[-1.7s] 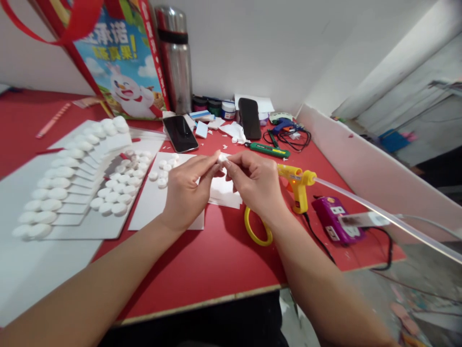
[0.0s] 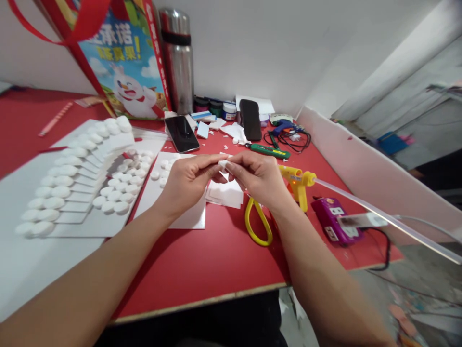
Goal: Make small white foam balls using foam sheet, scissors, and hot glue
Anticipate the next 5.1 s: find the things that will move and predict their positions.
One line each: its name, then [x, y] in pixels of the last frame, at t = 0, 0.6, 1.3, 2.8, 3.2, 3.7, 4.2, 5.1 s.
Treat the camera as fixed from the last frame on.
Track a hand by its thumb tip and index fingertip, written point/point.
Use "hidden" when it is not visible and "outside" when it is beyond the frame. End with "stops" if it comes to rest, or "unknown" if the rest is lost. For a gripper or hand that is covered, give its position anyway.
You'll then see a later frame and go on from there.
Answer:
small white foam ball piece: [223, 166] [220, 161] [224, 170] [220, 166] [219, 165] [210, 170] [216, 168] [225, 168]
left hand: [228, 166]/[233, 161] [223, 162]/[227, 155] [227, 169]/[227, 166] [224, 168]/[229, 165] [227, 165]/[227, 160] [218, 176]/[218, 173] [221, 172]/[220, 171] [226, 168]/[227, 163]
right hand: [223, 164]/[226, 173] [221, 164]/[222, 171] [223, 169]/[230, 175] [225, 169]/[224, 173] [222, 171]/[218, 172] [247, 145]/[246, 158] [233, 161]/[232, 164] [230, 151]/[232, 163]

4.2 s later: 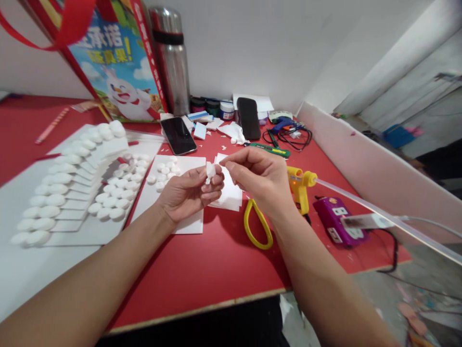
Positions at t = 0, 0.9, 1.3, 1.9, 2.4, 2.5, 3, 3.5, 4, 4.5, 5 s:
small white foam ball piece: [210, 172] [221, 171] [221, 173] [216, 168] [220, 176] [219, 173] [208, 162] [207, 160] [207, 162] [207, 163] [206, 159]
yellow hot glue gun: [299, 179] [299, 179] [299, 179] [299, 179] [298, 181] [302, 177] [261, 161] [251, 167] stops
left hand: [215, 176]/[215, 174] [221, 171]/[223, 165] [222, 176]/[225, 169] [220, 169]/[220, 164] [228, 178]/[226, 173] [225, 175]/[223, 170] [209, 160]/[207, 163] stops
right hand: [227, 164]/[226, 168] [224, 153]/[228, 166] [225, 153]/[228, 166] [282, 203]/[294, 219] [282, 189]/[292, 201] [282, 186]/[289, 199] [243, 171]/[239, 182] [235, 181]/[247, 197] [234, 181]/[249, 198] [232, 181]/[248, 196] [234, 181]/[249, 194]

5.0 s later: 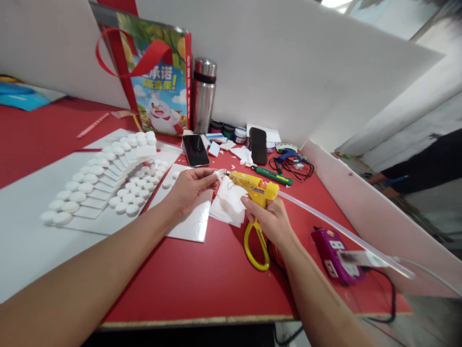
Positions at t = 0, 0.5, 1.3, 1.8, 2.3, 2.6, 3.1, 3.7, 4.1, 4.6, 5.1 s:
small white foam ball piece: [220, 174] [218, 177] [221, 176] [222, 177] [221, 175] [222, 176] [222, 177] [223, 179] [226, 181] [228, 181] [230, 182]
yellow hot glue gun: [256, 189] [254, 190] [257, 190] [257, 191] [255, 191] [259, 188] [261, 188] [277, 185] [298, 197] [297, 202] [299, 201]
left hand: [223, 176]/[219, 175] [223, 179]/[223, 175] [225, 177]/[220, 175] [225, 178]/[222, 176] [224, 177]/[221, 175] [225, 178]/[221, 177] [226, 178]/[221, 178] [226, 179]/[221, 180] [230, 181]/[225, 183] [231, 181]/[227, 183] [232, 182]/[231, 183]
right hand: [242, 197]/[253, 212] [240, 198]/[250, 213] [241, 198]/[251, 212] [241, 198]/[251, 212] [240, 200]/[251, 213] [243, 197]/[252, 211] [244, 197]/[251, 210] [260, 190]/[263, 206] [284, 192]/[282, 202] [284, 201]/[293, 219] [281, 220]/[272, 204]

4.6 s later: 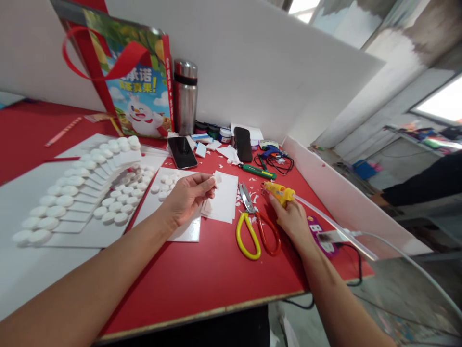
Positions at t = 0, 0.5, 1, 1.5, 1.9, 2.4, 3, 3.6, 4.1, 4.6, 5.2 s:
left hand: [220, 181]/[216, 183] [221, 182]/[220, 182] [217, 179]/[216, 178] [218, 180]/[217, 184] [219, 182]/[216, 183] [220, 185]/[203, 149] [220, 183]/[203, 148] [225, 190]/[212, 150] [223, 190]/[212, 148] [223, 188]/[211, 151] [224, 190]/[213, 152]
right hand: [269, 195]/[278, 210] [267, 211]/[258, 198] [225, 192]/[214, 174] [228, 192]/[215, 174] [228, 196]/[215, 176] [225, 195]/[215, 178] [224, 196]/[214, 178] [220, 185]/[221, 186] [229, 180]/[224, 183] [221, 186]/[224, 175] [221, 188]/[227, 170]

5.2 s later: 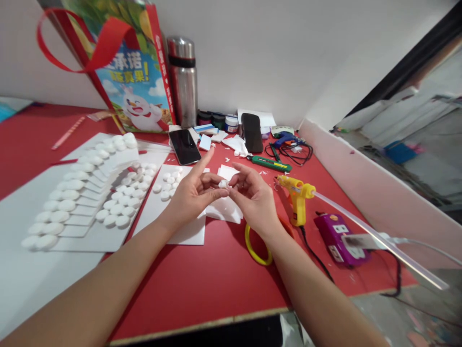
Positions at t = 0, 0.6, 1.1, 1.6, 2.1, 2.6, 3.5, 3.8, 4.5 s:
small white foam ball piece: [224, 185] [224, 185] [223, 184] [221, 195] [218, 196] [219, 200] [228, 193] [226, 192] [222, 187]
yellow hot glue gun: [297, 191] [297, 191] [297, 191] [297, 191] [297, 191] [297, 191] [297, 191] [296, 191] [285, 207]
left hand: [229, 189]/[215, 146] [227, 190]/[219, 149] [226, 188]/[220, 153] [222, 194]/[234, 174] [219, 194]/[236, 175] [219, 200]/[239, 177] [231, 196]/[229, 189] [231, 196]/[228, 189] [227, 191]/[224, 185]
right hand: [225, 187]/[231, 166] [227, 187]/[233, 164] [233, 184]/[234, 167] [241, 175]/[244, 179] [256, 163]/[256, 186] [247, 173]/[251, 171] [258, 203]/[271, 220] [291, 207]/[303, 216] [272, 214]/[269, 222]

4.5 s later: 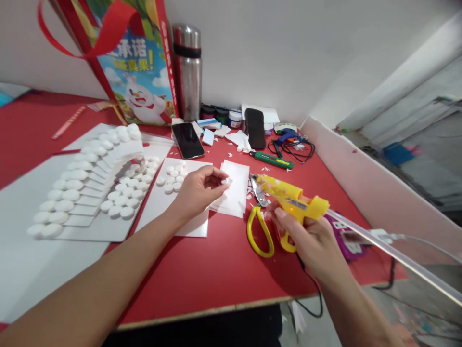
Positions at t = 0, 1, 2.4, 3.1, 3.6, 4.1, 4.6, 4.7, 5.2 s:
yellow hot glue gun: [290, 201] [266, 203] [293, 196] [304, 191] stops
left hand: [231, 185]/[228, 179] [232, 186]/[229, 169] [232, 185]/[227, 168] [236, 189]/[233, 172] [235, 186]/[231, 168] [230, 179]/[224, 164] [232, 183]/[225, 168] [232, 184]/[225, 168] [232, 183]/[227, 174]
right hand: [276, 209]/[272, 217] [253, 210]/[256, 223] [277, 200]/[277, 213] [289, 196]/[302, 209] [277, 207]/[264, 189] [239, 184]/[224, 174] [239, 186]/[224, 175] [238, 187]/[224, 177] [237, 190]/[222, 179]

